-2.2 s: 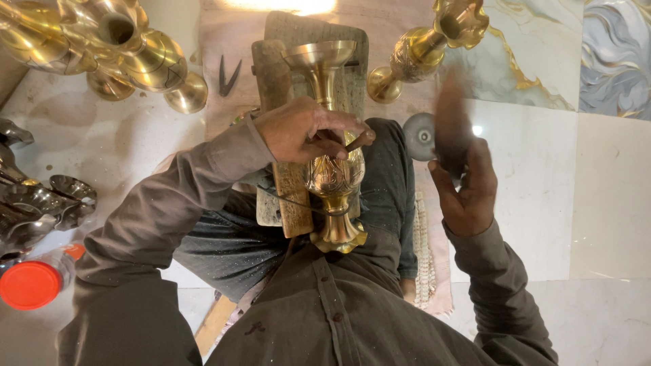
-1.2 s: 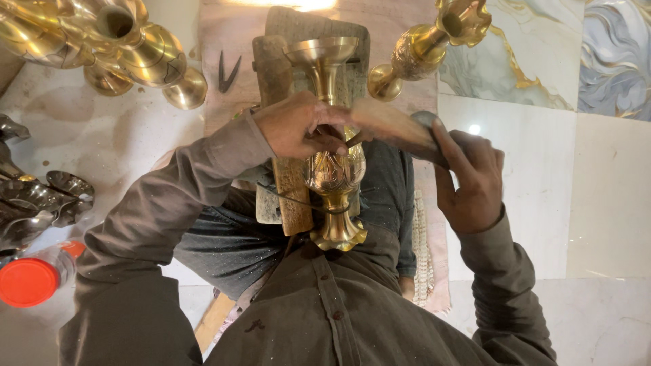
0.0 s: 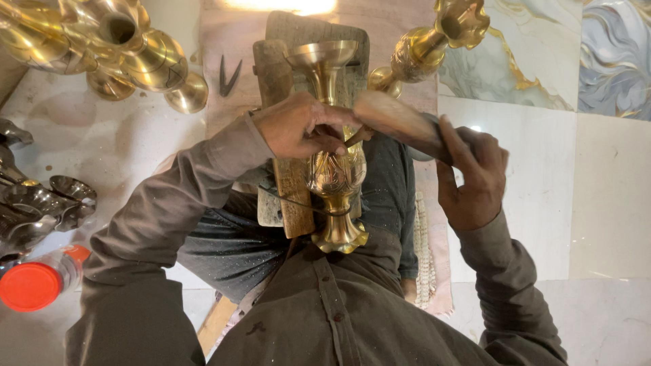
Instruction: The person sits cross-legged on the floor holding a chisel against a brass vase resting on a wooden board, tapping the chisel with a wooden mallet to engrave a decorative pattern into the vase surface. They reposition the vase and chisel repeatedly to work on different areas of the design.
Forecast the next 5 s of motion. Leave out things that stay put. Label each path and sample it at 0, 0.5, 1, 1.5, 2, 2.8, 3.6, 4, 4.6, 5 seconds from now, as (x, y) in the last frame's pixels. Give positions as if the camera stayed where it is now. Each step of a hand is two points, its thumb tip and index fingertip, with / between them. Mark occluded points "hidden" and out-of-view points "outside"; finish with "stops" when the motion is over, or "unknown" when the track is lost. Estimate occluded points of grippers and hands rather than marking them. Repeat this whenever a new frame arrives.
flat wooden mallet: (412, 126) (428, 123) (441, 124) (401, 133) (391, 171) (369, 184) (405, 176) (443, 180) (445, 186) (416, 181)
small engraving chisel: (353, 139) (353, 137) (353, 137) (338, 124) (333, 120) (357, 156) (355, 159) (358, 161) stops
left hand: (343, 152)/(366, 122) (342, 151)/(364, 122) (340, 148)/(366, 120) (345, 138)/(361, 118) (335, 142)/(344, 112) (339, 162)/(370, 149) (341, 167)/(373, 148) (342, 171)/(372, 154) stops
right hand: (439, 163)/(447, 124) (442, 160)/(451, 123) (442, 159)/(456, 119) (430, 167)/(430, 130) (383, 213)/(398, 175) (380, 220)/(392, 183) (402, 214)/(419, 181) (419, 208)/(450, 179) (416, 207)/(440, 181) (415, 208)/(435, 181)

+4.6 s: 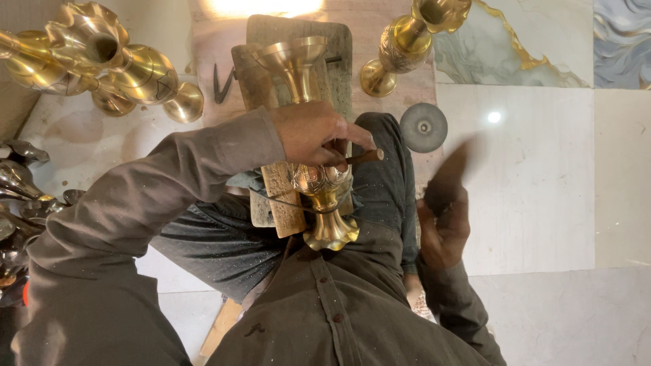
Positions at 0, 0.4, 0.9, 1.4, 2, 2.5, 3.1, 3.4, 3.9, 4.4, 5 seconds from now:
flat wooden mallet: (451, 177) (419, 174) (440, 179) (466, 171) (416, 166) (422, 163) (482, 160) (415, 162) (429, 159) (439, 164) (438, 168)
right hand: (422, 201)/(444, 172) (421, 202)/(439, 172) (423, 199)/(448, 172) (425, 200)/(451, 170) (420, 199)/(439, 166) (426, 197)/(442, 167) (428, 194)/(455, 165) (423, 195)/(444, 161) (426, 193)/(444, 162) (425, 190)/(446, 159) (426, 186)/(454, 154)

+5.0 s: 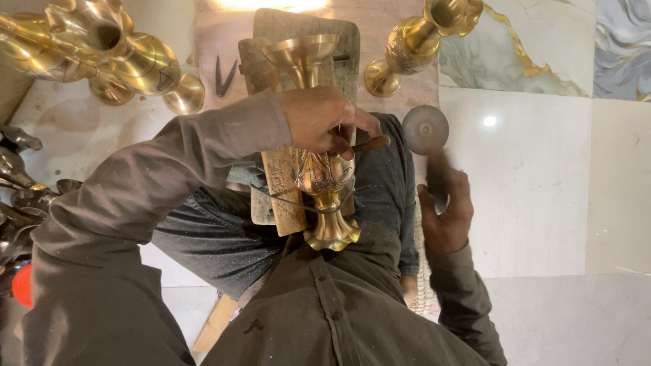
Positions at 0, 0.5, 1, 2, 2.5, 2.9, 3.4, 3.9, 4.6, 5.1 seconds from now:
flat wooden mallet: (437, 171) (418, 152) (440, 160) (471, 143) (436, 162) (468, 144) (470, 138) (443, 149) (459, 126) (437, 148)
small engraving chisel: (364, 146) (364, 144) (363, 143) (364, 141) (364, 141) (364, 139) (363, 138) (361, 136) stops
left hand: (350, 156)/(385, 140) (350, 155)/(382, 136) (349, 156)/(383, 135) (349, 154)/(383, 133) (348, 153)/(381, 132) (352, 153)/(382, 132) (347, 148)/(377, 127) (346, 148)/(375, 122) (345, 146)/(373, 119) (343, 146)/(372, 117)
right hand: (425, 188)/(454, 157) (423, 188)/(440, 156) (425, 184)/(450, 152) (427, 183)/(454, 149) (424, 181)/(450, 149) (423, 182)/(450, 147) (425, 180)/(451, 147) (422, 176)/(447, 145) (424, 172)/(449, 138) (423, 166)/(448, 132)

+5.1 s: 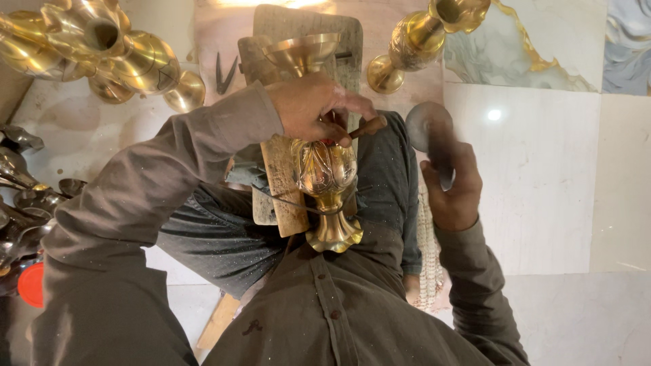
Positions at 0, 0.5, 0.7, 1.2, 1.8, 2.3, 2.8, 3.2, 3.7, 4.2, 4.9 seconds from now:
flat wooden mallet: (440, 145) (411, 129) (454, 119) (432, 136) (434, 125) (455, 111) (464, 102) (413, 115) (439, 113) (436, 102) (419, 101)
small engraving chisel: (362, 130) (360, 129) (361, 127) (361, 127) (358, 126) (359, 123) (358, 123) (358, 121) (357, 117) (356, 115) (355, 113)
left hand: (345, 143)/(374, 113) (343, 141)/(371, 113) (343, 141)/(369, 109) (341, 141)/(366, 113) (349, 142)/(376, 110) (342, 139)/(369, 105) (345, 139)/(367, 105) (342, 137)/(365, 104) (343, 135)/(365, 100) (347, 134)/(370, 96) (345, 134)/(365, 96)
right hand: (427, 164)/(452, 129) (427, 161)/(447, 128) (427, 162)/(451, 129) (420, 158)/(443, 123) (426, 157)/(446, 120) (429, 153)/(454, 114) (424, 149)/(443, 114) (422, 150)/(437, 111) (425, 147)/(447, 106) (427, 143)/(443, 102) (423, 137)/(441, 92)

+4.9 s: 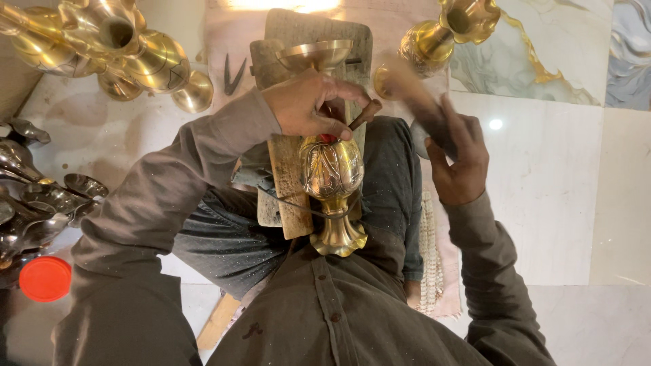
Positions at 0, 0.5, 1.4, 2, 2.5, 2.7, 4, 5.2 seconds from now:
flat wooden mallet: (424, 109) (431, 106) (432, 103) (442, 89) (407, 97) (403, 96) (402, 93) (395, 115)
small engraving chisel: (360, 118) (360, 116) (359, 113) (356, 112) (357, 111) (357, 112) (354, 114) (332, 90)
left hand: (350, 139)/(371, 101) (350, 140)/(371, 100) (349, 134)/(367, 99) (345, 135)/(365, 97) (349, 137)/(368, 98) (346, 137)/(362, 100) (345, 137)/(363, 98) (339, 108)/(348, 78)
right hand: (428, 144)/(446, 100) (430, 140)/(445, 98) (427, 132)/(445, 90) (431, 131)/(447, 87) (426, 135)/(435, 95) (425, 127)/(438, 96) (430, 132)/(436, 88) (410, 159)/(415, 115)

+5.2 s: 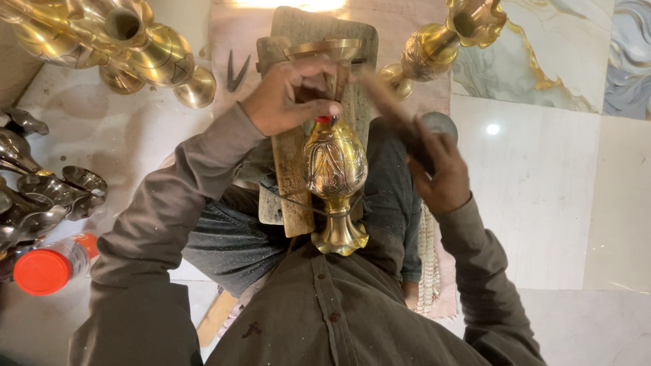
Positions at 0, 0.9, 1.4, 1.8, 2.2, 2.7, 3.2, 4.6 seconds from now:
flat wooden mallet: (397, 117) (372, 80) (334, 70) (300, 13) (324, 70) (327, 69) (327, 70) (376, 13)
small engraving chisel: (335, 89) (305, 119) (309, 117) (308, 113) (312, 113) (313, 110) (317, 111) (324, 108)
left hand: (341, 108)/(351, 79) (323, 130)/(294, 102) (326, 129)/(303, 101) (325, 128)/(300, 96) (328, 128)/(304, 97) (329, 124)/(305, 95) (333, 126)/(313, 98) (335, 124)/(318, 92)
right hand: (410, 161)/(417, 117) (429, 93)/(415, 62) (387, 66)/(378, 40) (352, 62)/(352, 11) (382, 66)/(366, 36) (391, 66)/(374, 38) (388, 66)/(373, 46) (382, 61)/(386, 41)

